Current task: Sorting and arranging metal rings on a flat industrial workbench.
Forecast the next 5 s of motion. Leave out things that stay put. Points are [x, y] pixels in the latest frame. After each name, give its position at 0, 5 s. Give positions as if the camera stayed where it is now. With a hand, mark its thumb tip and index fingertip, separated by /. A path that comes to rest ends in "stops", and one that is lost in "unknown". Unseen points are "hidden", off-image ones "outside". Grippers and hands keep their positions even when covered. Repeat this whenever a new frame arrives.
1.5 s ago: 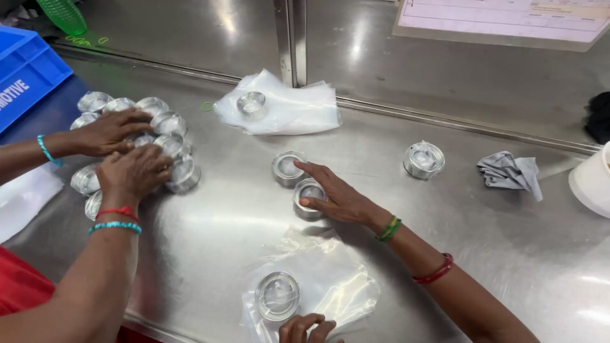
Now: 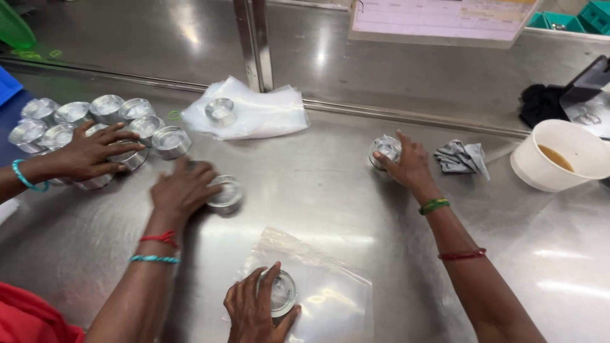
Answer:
right hand: [374, 156]/[398, 134] [496, 256]/[489, 250]

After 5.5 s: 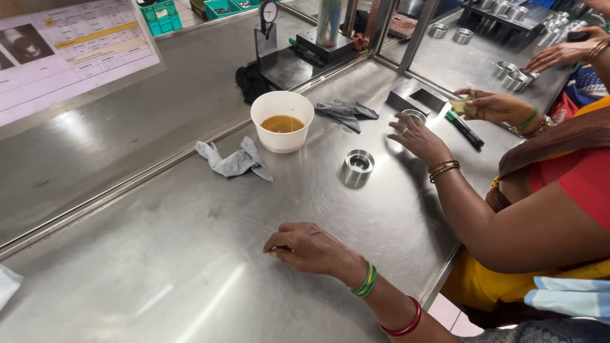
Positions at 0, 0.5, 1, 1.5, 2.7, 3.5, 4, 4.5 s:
shiny metal ring: [357, 168] [344, 168] [220, 316] outside outside outside [105, 297] [105, 297]
shiny metal ring: [413, 120] [413, 120] [413, 120] [413, 120] [413, 120] [413, 120] [331, 185] [236, 289]
clear plastic bag: hidden hidden outside outside outside outside [104, 295] [104, 295]
right hand: [275, 254]/[269, 251] [329, 180]/[352, 152] [226, 328]/[217, 277] outside outside outside [314, 189]/[332, 161] [244, 300]/[236, 248]

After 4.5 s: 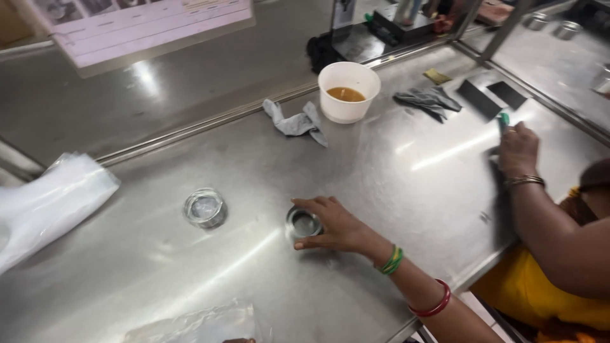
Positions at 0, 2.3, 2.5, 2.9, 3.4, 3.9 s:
shiny metal ring: [304, 224] [295, 222] [295, 222] [285, 277] [260, 320] [262, 298]
clear plastic bag: [205, 326] [216, 333] [199, 335] [211, 335] outside [256, 302]
right hand: [301, 242]/[299, 197] [480, 109]/[490, 103] [319, 240]/[305, 183] [278, 305]/[262, 258] [262, 330]/[259, 288] [281, 300]/[278, 293]

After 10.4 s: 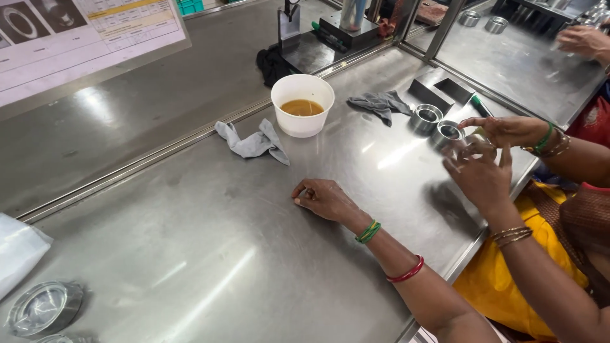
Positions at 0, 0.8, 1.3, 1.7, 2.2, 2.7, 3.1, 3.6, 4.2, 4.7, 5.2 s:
shiny metal ring: [472, 150] [472, 150] [327, 269] outside outside outside outside [191, 319] [162, 278] stops
clear plastic bag: hidden hidden outside outside outside outside outside [194, 310] [161, 276] stops
right hand: [297, 202]/[297, 197] [324, 198]/[322, 190] [317, 291]/[318, 243] outside outside outside outside/[239, 318] [186, 306]/[192, 285] [315, 259]/[310, 205] outside/[263, 306] outside/[210, 342]

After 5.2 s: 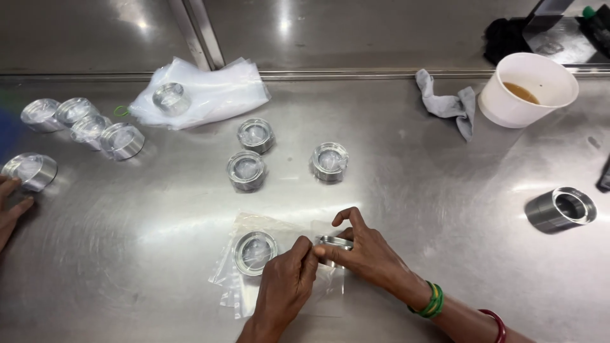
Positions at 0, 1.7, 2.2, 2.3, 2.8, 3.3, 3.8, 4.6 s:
shiny metal ring: [335, 252] [485, 190] [508, 174] [515, 170] [565, 135] [509, 197] [592, 183] [438, 128]
clear plastic bag: [310, 262] hidden hidden hidden [279, 253] stops
yellowish abrasive pad: hidden outside outside outside [478, 208] [413, 252] [434, 250] outside
left hand: [314, 250]/[311, 259] [396, 252]/[395, 221] unknown
right hand: [317, 255]/[336, 222] [592, 127]/[601, 121] outside outside [480, 211]/[473, 198] [400, 269]/[391, 220] [424, 257]/[398, 217] [458, 113]/[460, 96]

